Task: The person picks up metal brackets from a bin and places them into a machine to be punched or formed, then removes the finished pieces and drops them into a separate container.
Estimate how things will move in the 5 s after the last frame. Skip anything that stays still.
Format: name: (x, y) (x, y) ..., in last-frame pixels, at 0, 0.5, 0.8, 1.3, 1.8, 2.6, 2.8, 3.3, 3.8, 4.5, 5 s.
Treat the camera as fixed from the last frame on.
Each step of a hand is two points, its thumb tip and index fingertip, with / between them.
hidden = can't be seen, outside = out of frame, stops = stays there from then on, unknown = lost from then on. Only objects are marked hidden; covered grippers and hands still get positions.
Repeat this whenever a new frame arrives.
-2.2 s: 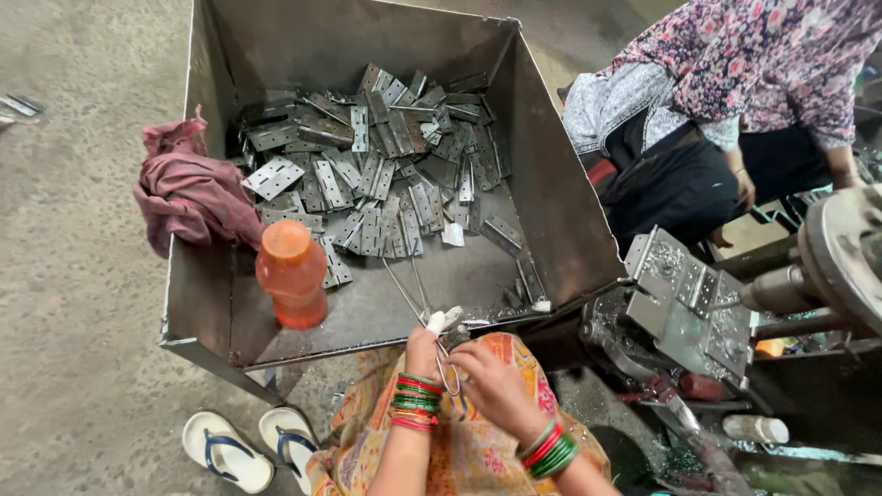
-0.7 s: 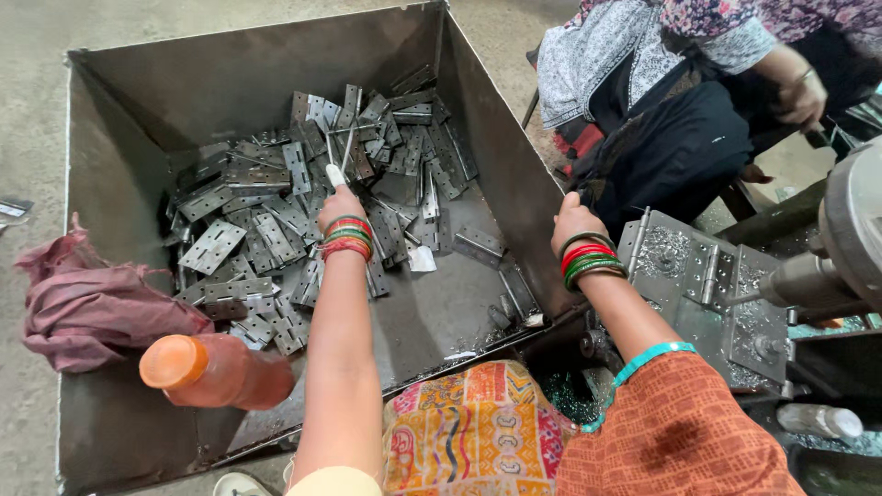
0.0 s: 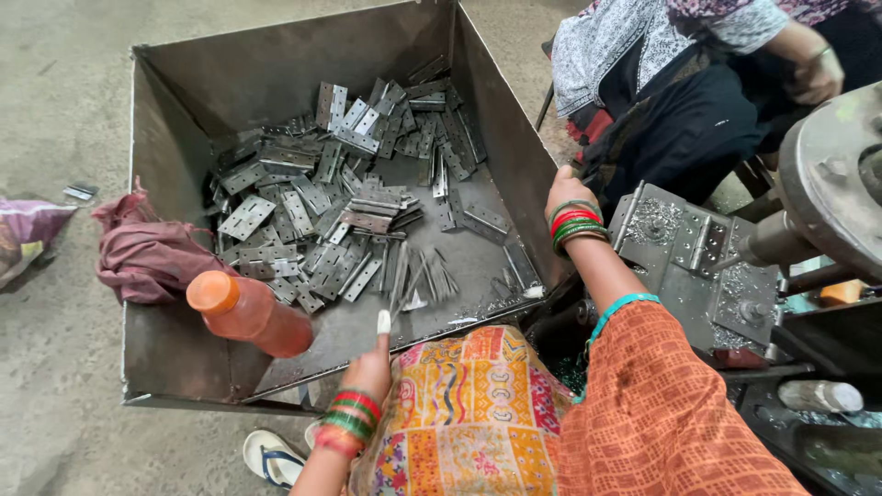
bent wire hook tool: (398, 287) (356, 197) (366, 243) (362, 295) (349, 289) (347, 313) (341, 314) (348, 278) (408, 211) (538, 123) (512, 127)
left hand: (392, 364)/(381, 338) (352, 240)/(350, 234) (360, 296)/(359, 278) (358, 374)/(349, 340) (351, 369)/(340, 336) (360, 397)/(344, 365) (364, 397)/(341, 363) (362, 330)/(358, 323) (424, 294)/(404, 262) (499, 118)/(489, 108) (355, 323)/(344, 299)

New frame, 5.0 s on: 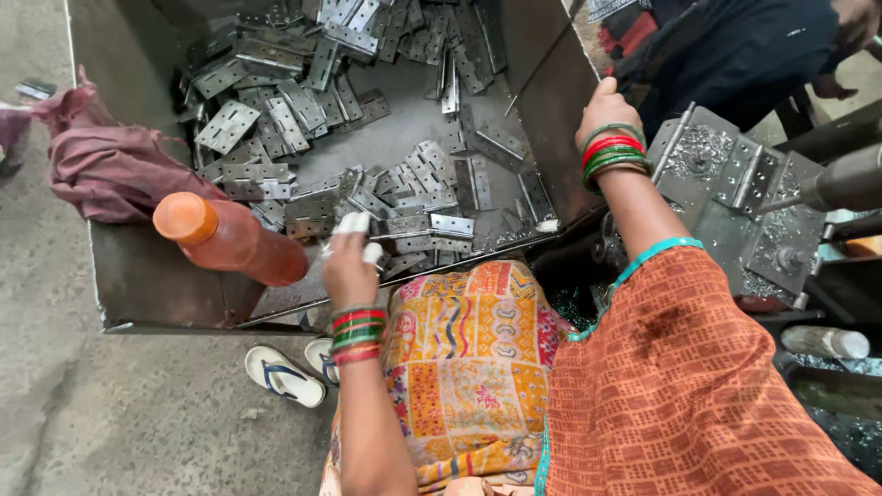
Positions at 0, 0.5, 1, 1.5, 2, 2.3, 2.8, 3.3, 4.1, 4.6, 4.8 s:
drill press feed lever: hidden hidden hidden (679, 329) (669, 320) (649, 330) (644, 329) (645, 337) (651, 314) (651, 315) (646, 321)
steel hinge: hidden (409, 230) (464, 256) (670, 214) (696, 213) (707, 193) (701, 187) (713, 187) (714, 160) (694, 208) (698, 276)
left hand: (363, 248)/(352, 221) (389, 240)/(396, 224) (453, 253)/(441, 236) (672, 236)/(654, 205) (680, 243)/(674, 223) (695, 217)/(682, 201) (686, 211)/(674, 207) (697, 220)/(677, 212) (678, 203)/(674, 202) (682, 245)/(665, 236) (671, 279)/(681, 261)
right hand: (587, 119)/(608, 95) (587, 100)/(609, 88) (585, 254)/(596, 220) (668, 352)/(702, 347) (657, 350)/(689, 356) (636, 355)/(660, 362) (630, 355)/(657, 364) (631, 360)/(655, 363) (638, 346)/(664, 355) stops

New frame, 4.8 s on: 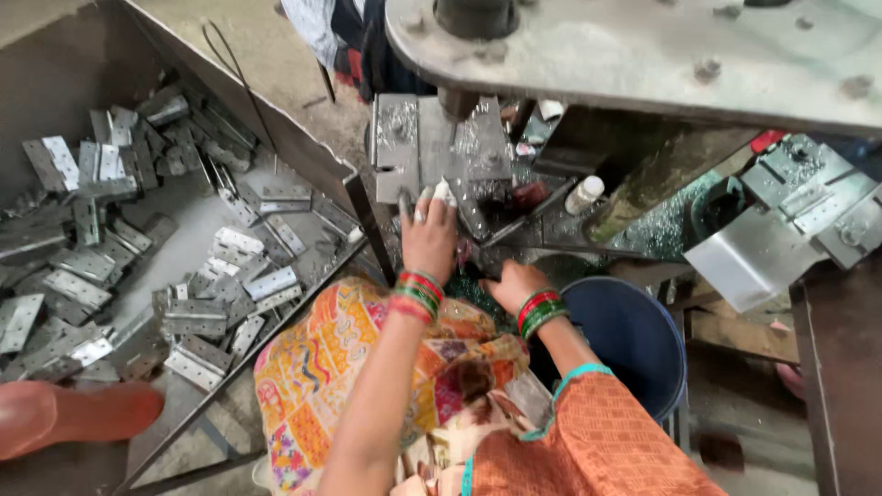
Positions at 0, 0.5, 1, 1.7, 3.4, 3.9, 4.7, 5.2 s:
steel hinge: (463, 211) (433, 162) (441, 166) (437, 151) hidden (437, 125) stops
left hand: (447, 225)/(445, 207) (445, 194)/(445, 179) (450, 191)/(435, 185) (447, 181)/(437, 185) (440, 178)/(441, 180) (436, 161)/(435, 165) (434, 151)/(434, 153) (433, 156)/(432, 149)

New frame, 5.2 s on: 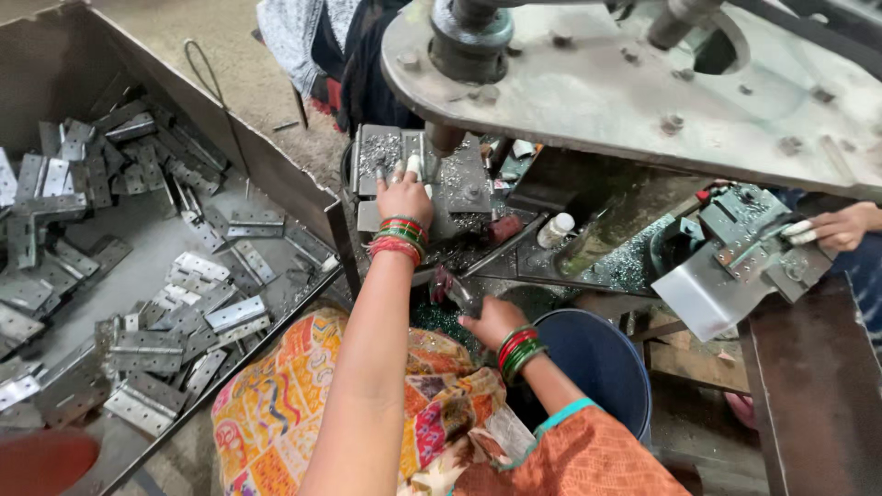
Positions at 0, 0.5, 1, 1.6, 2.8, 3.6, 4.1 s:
steel hinge: hidden hidden hidden (140, 391) (396, 207) (428, 209) (425, 183)
left hand: (419, 186)/(417, 179) (418, 192)/(415, 192) (414, 201)/(412, 201) (162, 400)/(139, 400) (397, 233)/(394, 197) (431, 247)/(424, 233) (435, 210)/(419, 205)
right hand: (461, 321)/(486, 314) (463, 310)/(485, 302) (462, 319)/(484, 310) (477, 304)/(505, 290) (466, 306)/(493, 298) (463, 315)/(491, 298) (464, 306)/(488, 301)

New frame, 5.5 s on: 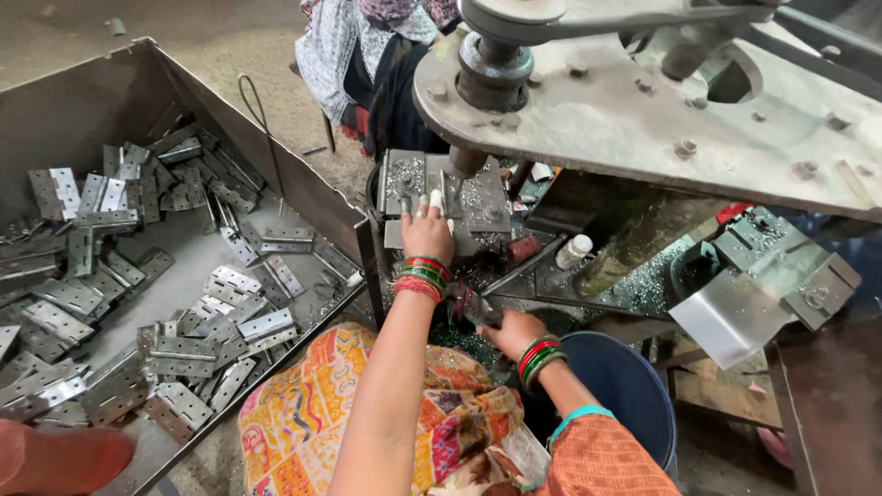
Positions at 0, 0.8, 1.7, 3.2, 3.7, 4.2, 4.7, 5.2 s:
drill press feed lever: (478, 309) (481, 325) (478, 310) (483, 318) (480, 318) (484, 316) (497, 326) (484, 307)
steel hinge: (442, 189) (446, 185) (459, 248) (447, 205) (447, 196) (445, 181) (440, 172) (440, 172)
left hand: (442, 225)/(440, 222) (444, 226)/(442, 229) (450, 273)/(444, 251) (455, 238)/(447, 237) (447, 233)/(443, 230) (449, 221)/(443, 224) (438, 259)/(436, 254) (265, 350)/(259, 322)
right hand: (478, 331)/(502, 327) (479, 346)/(499, 344) (478, 333)/(503, 330) (481, 342)/(499, 341) (482, 346)/(499, 350) (486, 344)/(505, 339) (489, 346)/(514, 348) (489, 330)/(513, 328)

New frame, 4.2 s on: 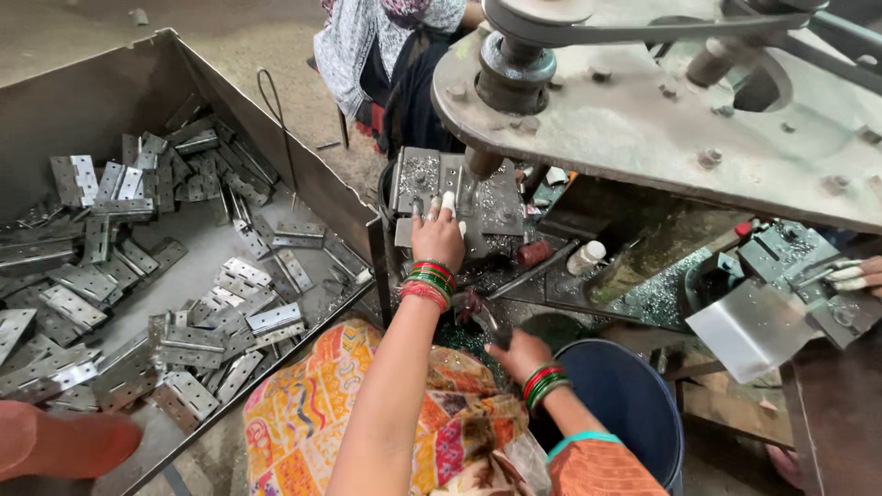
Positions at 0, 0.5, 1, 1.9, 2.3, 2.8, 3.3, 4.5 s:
steel hinge: hidden hidden (250, 317) (429, 224) (443, 233) (455, 211) stops
left hand: (458, 223)/(451, 226) (445, 260)/(443, 255) (266, 341)/(261, 313) (432, 249)/(426, 237) (441, 266)/(427, 251) (459, 233)/(449, 229) (453, 248)/(452, 247) (454, 249)/(449, 250)

